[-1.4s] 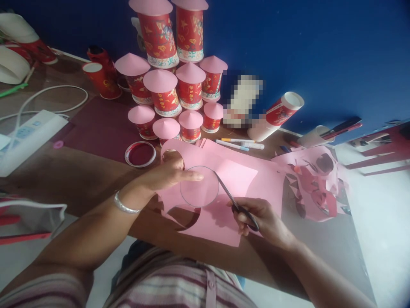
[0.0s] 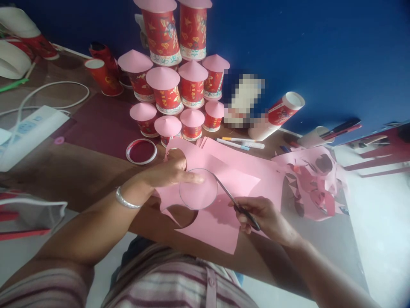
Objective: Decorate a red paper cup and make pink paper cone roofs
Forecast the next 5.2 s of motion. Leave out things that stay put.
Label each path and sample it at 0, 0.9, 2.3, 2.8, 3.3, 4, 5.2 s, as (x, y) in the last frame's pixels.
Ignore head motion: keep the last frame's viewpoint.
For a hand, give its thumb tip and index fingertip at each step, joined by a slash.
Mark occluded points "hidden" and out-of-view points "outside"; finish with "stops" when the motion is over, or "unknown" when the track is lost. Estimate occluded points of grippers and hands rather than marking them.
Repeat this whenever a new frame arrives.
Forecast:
left hand: (204, 181)/(175, 163) (206, 182)/(176, 165) (207, 185)/(189, 178) (207, 185)/(181, 172) (207, 187)/(189, 178) (206, 187)/(201, 183) unknown
right hand: (235, 215)/(226, 208) (236, 214)/(226, 204) (230, 212)/(220, 198) stops

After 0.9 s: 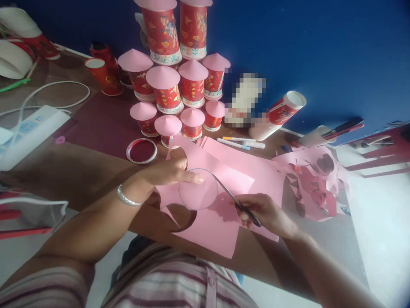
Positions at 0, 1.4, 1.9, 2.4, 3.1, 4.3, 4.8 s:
left hand: (206, 182)/(176, 164) (207, 185)/(189, 178) (207, 185)/(181, 172) (207, 187)/(189, 178) (206, 186)/(201, 183) unknown
right hand: (236, 214)/(226, 204) (230, 212)/(220, 198) stops

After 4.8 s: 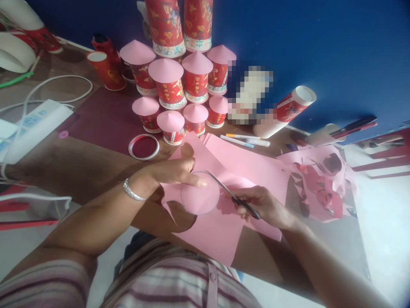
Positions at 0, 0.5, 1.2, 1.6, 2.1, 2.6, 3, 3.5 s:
black-handled scissors: (233, 196) (233, 196) (253, 180) (248, 183) (242, 187) stops
pink paper sheet with a drawn circle: (204, 194) (212, 186) (223, 175) (219, 179) (213, 182) stops
right hand: (232, 211)/(222, 196) (234, 212)/(222, 196) (256, 189)/(240, 181) (246, 193)/(237, 185) (240, 197)/(233, 190) stops

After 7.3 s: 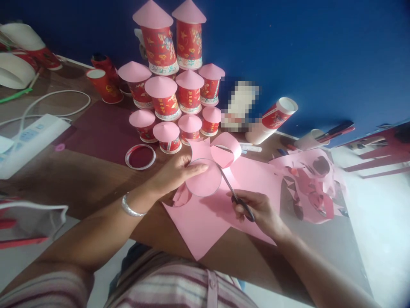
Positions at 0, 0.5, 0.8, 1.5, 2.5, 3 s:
left hand: (209, 166)/(200, 173) (208, 169)/(201, 173) (209, 170)/(201, 174) (210, 171)/(208, 174) (207, 179)/(197, 179) unknown

